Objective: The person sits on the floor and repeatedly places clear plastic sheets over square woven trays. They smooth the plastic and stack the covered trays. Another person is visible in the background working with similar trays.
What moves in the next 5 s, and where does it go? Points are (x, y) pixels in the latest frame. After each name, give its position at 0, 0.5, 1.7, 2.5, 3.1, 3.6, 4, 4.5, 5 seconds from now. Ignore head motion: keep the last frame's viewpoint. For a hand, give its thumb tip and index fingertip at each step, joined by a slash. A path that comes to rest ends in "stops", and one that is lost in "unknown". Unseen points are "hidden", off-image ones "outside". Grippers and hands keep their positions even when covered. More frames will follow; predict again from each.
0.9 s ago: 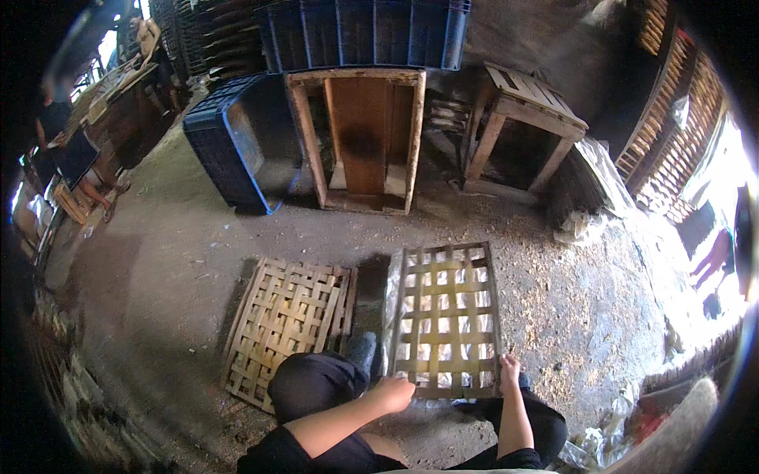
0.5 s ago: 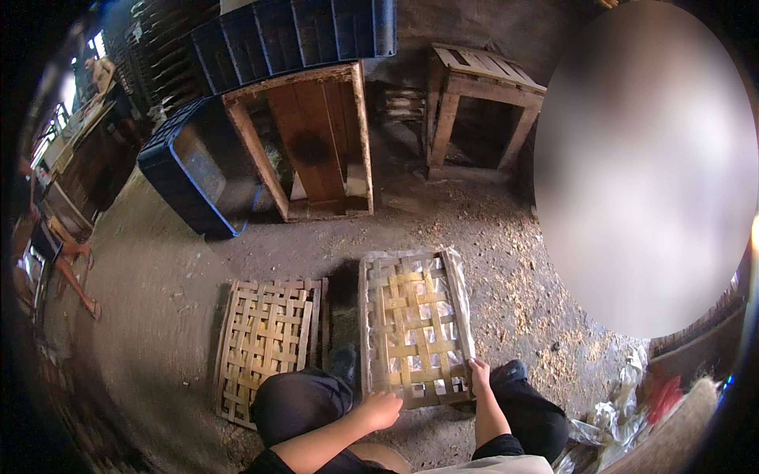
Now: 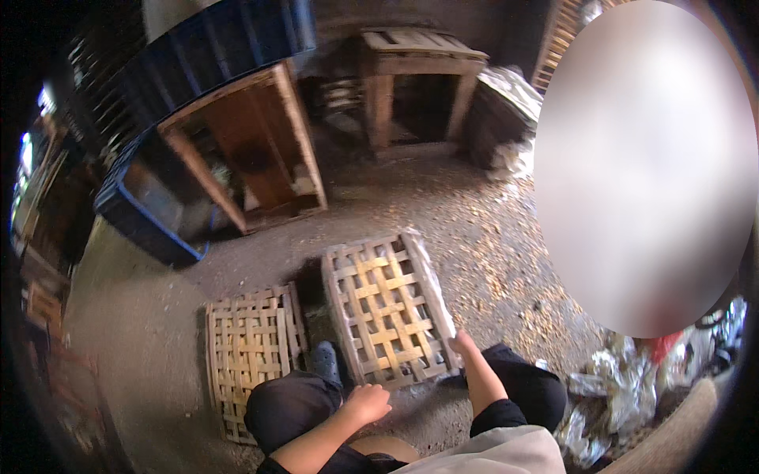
clear plastic sheet: hidden (632, 375) (633, 389) (428, 339) (374, 326) (346, 354) (393, 324) (393, 318) (390, 307)
left hand: (387, 408)/(375, 404) (404, 385)/(401, 377) (384, 369)/(373, 359) (368, 335)/(365, 333) (326, 308)/(323, 308) (282, 292)/(283, 285) (333, 344)/(347, 340) (343, 319)/(342, 328) (325, 276)/(329, 283)
right hand: (448, 339)/(453, 336) (575, 348)/(577, 354) (594, 346)/(602, 351) (437, 307)/(426, 291) (458, 281)/(449, 257) (490, 266)/(479, 243) (467, 329)/(467, 325) (446, 364)/(454, 356) (458, 374)/(465, 364)

